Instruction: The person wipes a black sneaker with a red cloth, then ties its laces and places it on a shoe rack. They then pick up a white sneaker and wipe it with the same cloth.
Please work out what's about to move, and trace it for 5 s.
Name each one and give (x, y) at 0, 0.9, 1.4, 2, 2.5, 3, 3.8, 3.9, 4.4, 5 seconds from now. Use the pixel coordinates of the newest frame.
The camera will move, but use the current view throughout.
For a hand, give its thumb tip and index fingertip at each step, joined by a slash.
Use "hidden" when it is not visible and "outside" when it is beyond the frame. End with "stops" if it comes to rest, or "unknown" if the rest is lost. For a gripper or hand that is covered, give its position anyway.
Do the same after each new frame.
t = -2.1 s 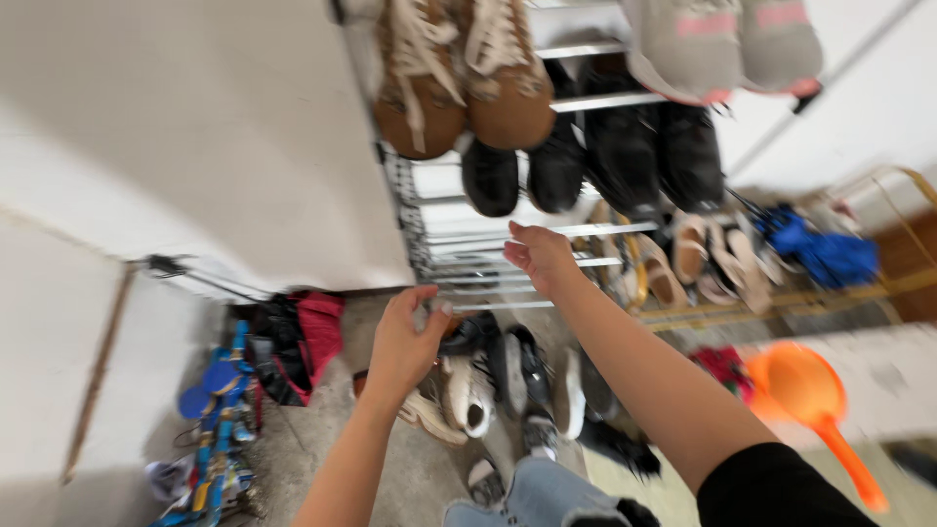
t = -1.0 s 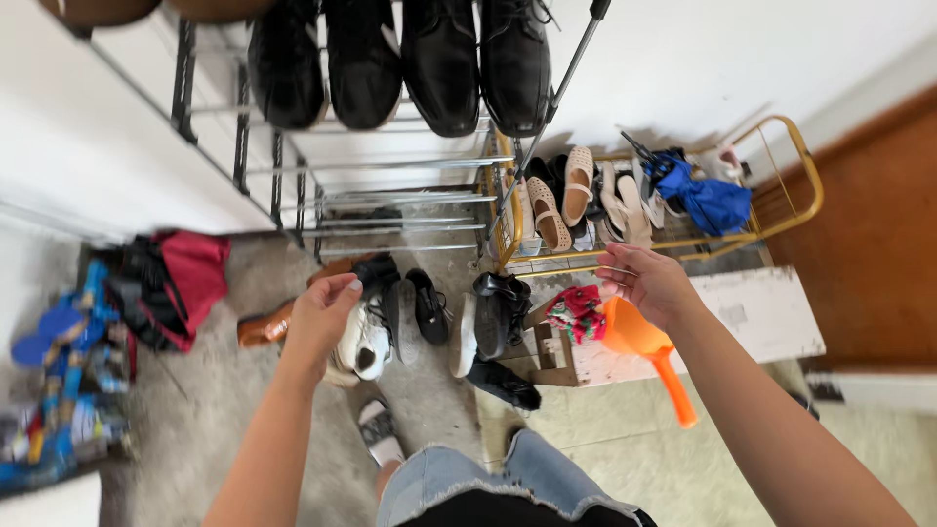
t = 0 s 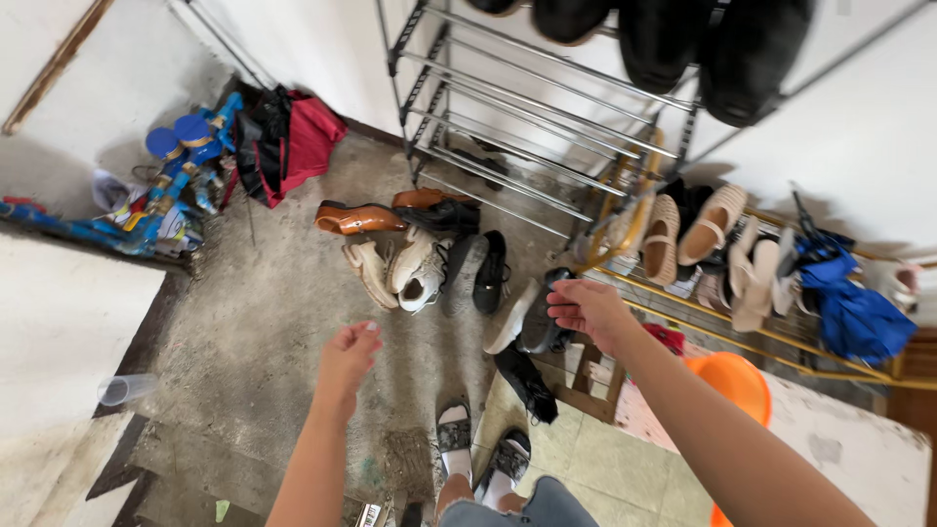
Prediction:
white low-top sneaker: (422, 281) (422, 281) (486, 217) (482, 235) (601, 208) (505, 206) (605, 150) (628, 139) (584, 212) (581, 230)
left hand: (372, 327)/(375, 328) (419, 277)/(406, 275) (427, 302)/(427, 309) (538, 285)/(489, 253) (594, 290)/(612, 192) (553, 284)/(621, 172) (411, 95)/(426, 115) (412, 100)/(423, 123) (599, 188)/(590, 186) (591, 253)/(565, 218)
right hand: (565, 285)/(556, 286) (456, 278)/(452, 245) (500, 240)/(540, 246) (591, 361)/(601, 344) (690, 222)/(602, 212) (726, 265)/(757, 174) (660, 286)/(785, 183) (651, 285)/(787, 190) (694, 309)/(704, 235) (665, 277)/(624, 274)

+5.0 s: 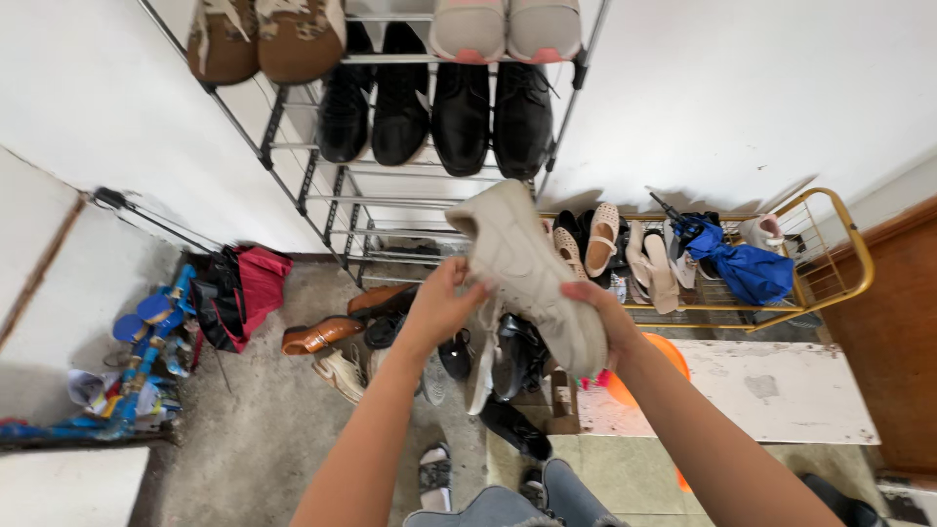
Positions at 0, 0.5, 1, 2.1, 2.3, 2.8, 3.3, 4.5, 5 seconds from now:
white low-top sneaker: (527, 275) (481, 245) (456, 283) (480, 326) (457, 320) (467, 329) (470, 304) (420, 246) (313, 288)
red patterned cloth: (593, 381) (593, 381) (593, 381) (593, 381) (593, 381) (593, 298) (633, 269) (124, 194) outside
left hand: (497, 292)/(473, 271) (356, 277)/(363, 267) (397, 270)/(406, 264) (458, 320)/(463, 329) (449, 312)/(452, 322) (435, 328)/(447, 330) (433, 303)/(449, 299) (307, 256)/(385, 243) (294, 254)/(355, 251)
right hand: (562, 294)/(539, 301) (486, 303)/(532, 247) (487, 289)/(479, 301) (574, 318)/(576, 308) (587, 360)/(591, 353) (585, 388)/(587, 387) (579, 344)/(583, 343) (363, 275)/(369, 245) (370, 245)/(396, 218)

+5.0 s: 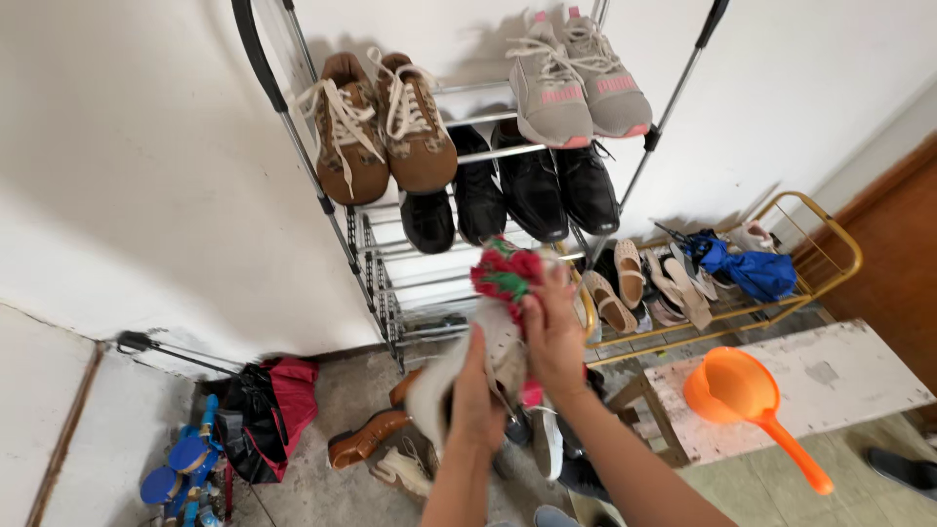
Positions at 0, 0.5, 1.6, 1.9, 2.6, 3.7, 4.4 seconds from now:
white low-top sneaker: (483, 359) (472, 333) (579, 336) (551, 332) (504, 319) (490, 331) (511, 338)
red patterned cloth: (509, 285) (592, 334) (637, 298) (656, 239) (558, 387) (598, 278) (600, 337)
left hand: (466, 329)/(503, 315) (415, 338)/(461, 319) (537, 347)/(572, 328) (522, 334)/(549, 311) (453, 340)/(493, 314) (461, 319)/(485, 321) (527, 341)/(528, 327)
right hand: (528, 303)/(541, 272) (630, 292)/(604, 289) (647, 218)/(650, 194) (668, 263)/(642, 269) (583, 381)/(572, 359) (640, 175)/(621, 183) (562, 234)/(574, 235)

